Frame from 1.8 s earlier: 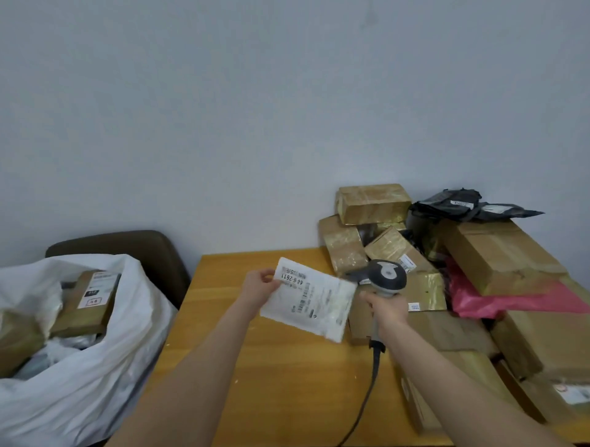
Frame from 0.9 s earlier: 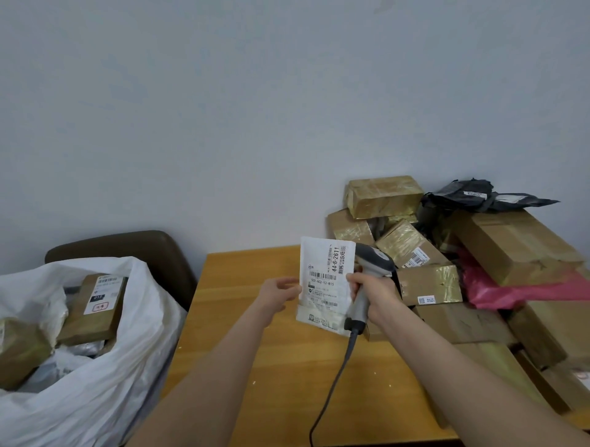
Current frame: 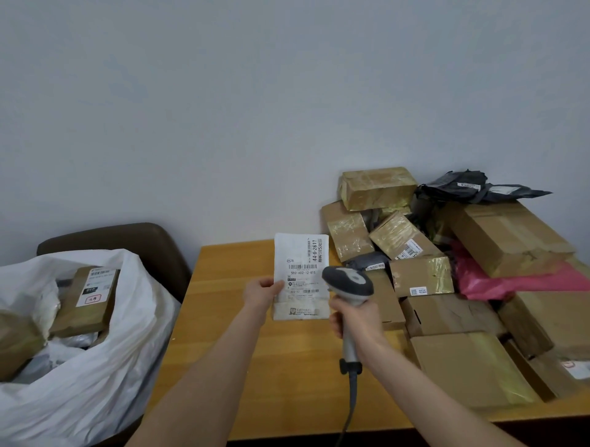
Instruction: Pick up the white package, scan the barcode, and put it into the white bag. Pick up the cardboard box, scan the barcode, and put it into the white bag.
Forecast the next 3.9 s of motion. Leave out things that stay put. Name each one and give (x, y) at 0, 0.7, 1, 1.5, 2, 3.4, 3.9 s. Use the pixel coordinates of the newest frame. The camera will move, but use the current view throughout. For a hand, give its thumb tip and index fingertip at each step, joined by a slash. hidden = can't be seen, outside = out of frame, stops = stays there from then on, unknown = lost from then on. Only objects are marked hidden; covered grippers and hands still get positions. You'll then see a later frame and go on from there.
white flat package: (301, 277) (294, 281) (292, 282) (263, 281) (104, 287) (42, 307) (42, 307)
barcode scanner: (348, 291) (331, 302) (328, 304) (297, 286) (125, 270) (300, 364) (477, 381)
left hand: (282, 284)/(280, 281) (274, 289)/(271, 288) (273, 289)/(269, 287) (241, 290)/(242, 290) (61, 300)/(67, 302) (242, 328)/(246, 306) (392, 353)/(387, 333)
right hand: (330, 307)/(330, 310) (313, 323)/(313, 326) (311, 324)/(311, 329) (279, 307)/(279, 311) (109, 291)/(110, 294) (275, 372)/(278, 378) (446, 387)/(445, 396)

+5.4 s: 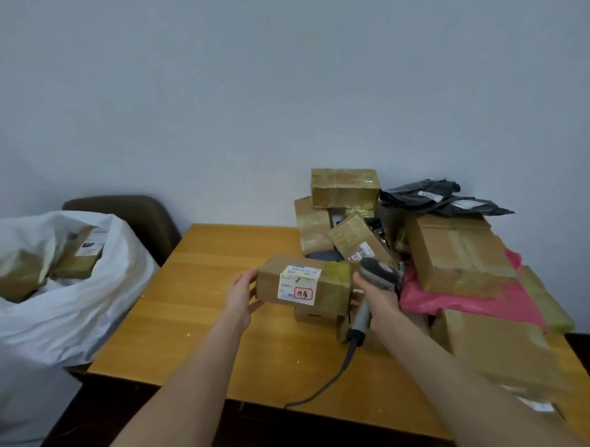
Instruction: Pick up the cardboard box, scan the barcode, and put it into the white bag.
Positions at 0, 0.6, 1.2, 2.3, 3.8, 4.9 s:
barcode scanner: (376, 279) (316, 252) (262, 259) (253, 262) (62, 241) (105, 241)
wide cardboard box with blue-marked label: (304, 285) (266, 251) (254, 240) (253, 243) (43, 259) (58, 287)
left hand: (258, 272)/(261, 273) (228, 249)/(229, 246) (219, 252)/(215, 239) (218, 252)/(212, 240) outside (62, 246)/(64, 233)
right hand: (350, 274)/(363, 287) (291, 265)/(303, 265) (248, 273)/(246, 277) (241, 280)/(238, 285) (44, 253)/(57, 251) (89, 247)/(96, 250)

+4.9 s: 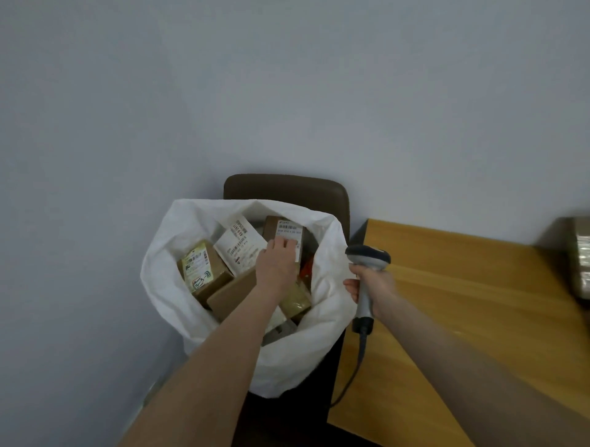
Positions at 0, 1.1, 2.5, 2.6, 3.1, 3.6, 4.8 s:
barcode scanner: (368, 263) outside outside outside outside outside outside
long cardboard box wrapped in yellow tape: outside outside outside outside outside outside (571, 348)
left hand: (297, 257)/(294, 238) outside outside outside outside outside (536, 360)/(497, 311)
right hand: (347, 269)/(350, 272) outside outside outside outside outside outside

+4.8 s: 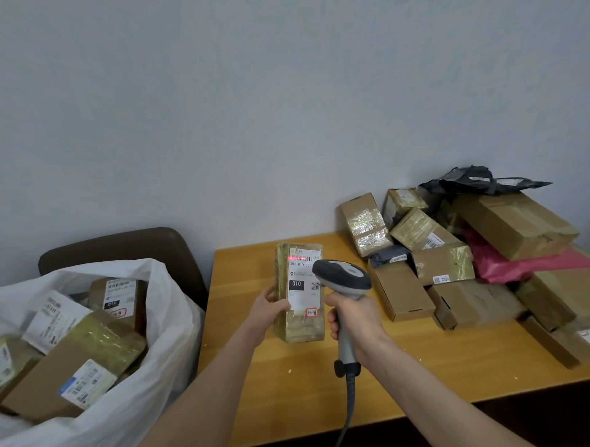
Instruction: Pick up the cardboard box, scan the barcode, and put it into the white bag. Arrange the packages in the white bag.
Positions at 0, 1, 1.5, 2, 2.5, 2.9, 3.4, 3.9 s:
barcode scanner: (343, 283) (200, 275) (143, 280) (167, 273) (160, 259) (158, 245) (161, 254) (151, 262)
long cardboard box wrapped in yellow tape: (301, 292) (148, 291) (17, 328) (28, 300) outside stops
white woven bag: (101, 359) (101, 359) (101, 359) (118, 375) (107, 371) (108, 357) (119, 354) (131, 355)
left hand: (294, 310)/(282, 287) (138, 303)/(130, 299) (16, 323)/(18, 321) (46, 303)/(47, 294) (58, 316)/(60, 316) (39, 326)/(41, 324) (78, 306)/(64, 313) (30, 314)/(11, 288)
right hand: (323, 304)/(324, 308) (181, 298)/(183, 300) (130, 299)/(132, 301) (148, 293)/(166, 287) (145, 283)/(153, 280) (135, 264)/(156, 262) (153, 272)/(158, 272) (128, 276)/(147, 276)

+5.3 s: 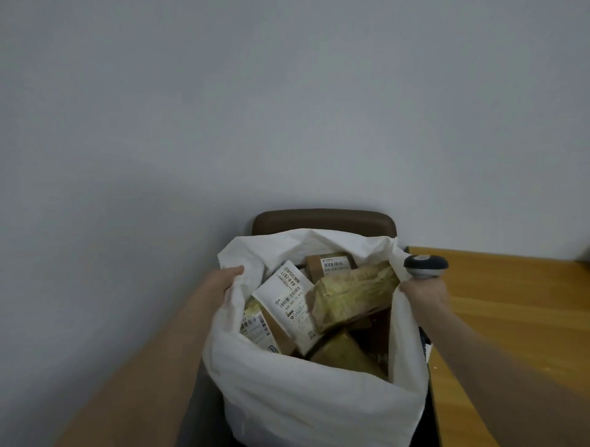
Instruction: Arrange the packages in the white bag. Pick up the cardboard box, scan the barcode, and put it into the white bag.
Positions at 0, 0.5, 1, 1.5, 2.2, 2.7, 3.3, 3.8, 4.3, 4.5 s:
barcode scanner: (426, 267) (448, 205) (439, 226) (407, 239) (445, 230) (479, 248) (517, 317) outside outside outside
long cardboard box wrapped in yellow tape: (353, 295) (353, 295) (353, 295) (353, 295) (353, 295) (400, 302) (379, 312) hidden hidden hidden
white woven bag: (318, 341) (322, 302) (315, 307) (311, 316) (317, 310) stops
left hand: (241, 263)/(239, 273) (219, 205)/(221, 215) (221, 223)/(223, 229) (221, 231)/(217, 243) (234, 211)/(229, 213) (386, 323)/(389, 301) (323, 318)/(318, 309) (426, 323)/(426, 303) outside outside
right hand: (400, 285)/(411, 286) (426, 227)/(433, 227) (422, 247)/(427, 245) (393, 261)/(406, 259) (427, 255)/(435, 255) (459, 270)/(470, 270) (483, 316)/(488, 330) (547, 435)/(536, 443) outside outside

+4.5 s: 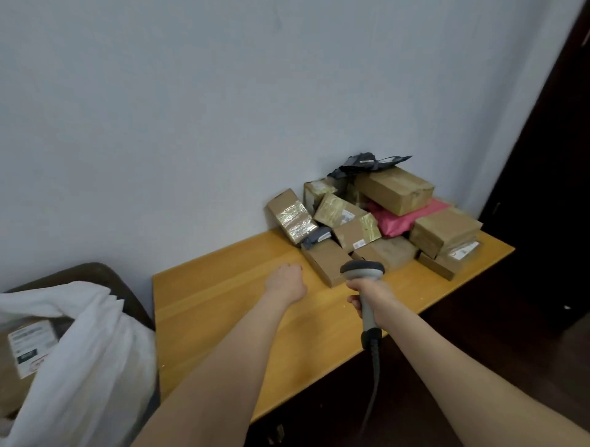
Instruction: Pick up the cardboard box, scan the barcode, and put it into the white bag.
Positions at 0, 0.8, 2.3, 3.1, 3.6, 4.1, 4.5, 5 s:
barcode scanner: (362, 275) (358, 228) (323, 241) (291, 251) (289, 233) (282, 244) stops
flat cardboard box with red-stamped label: (327, 260) (333, 264) (276, 270) (275, 276) (250, 239) (241, 233) stops
left hand: (300, 282)/(298, 269) (321, 250)/(318, 252) (288, 275)/(275, 261) (263, 279)/(259, 278) (249, 258)/(241, 259) (242, 252)/(229, 250) stops
right hand: (345, 286)/(349, 292) (355, 242)/(356, 241) (316, 252)/(316, 254) (283, 262)/(285, 262) (279, 244)/(282, 244) (279, 261)/(280, 264) (280, 262)/(282, 263) (281, 259)/(283, 260)

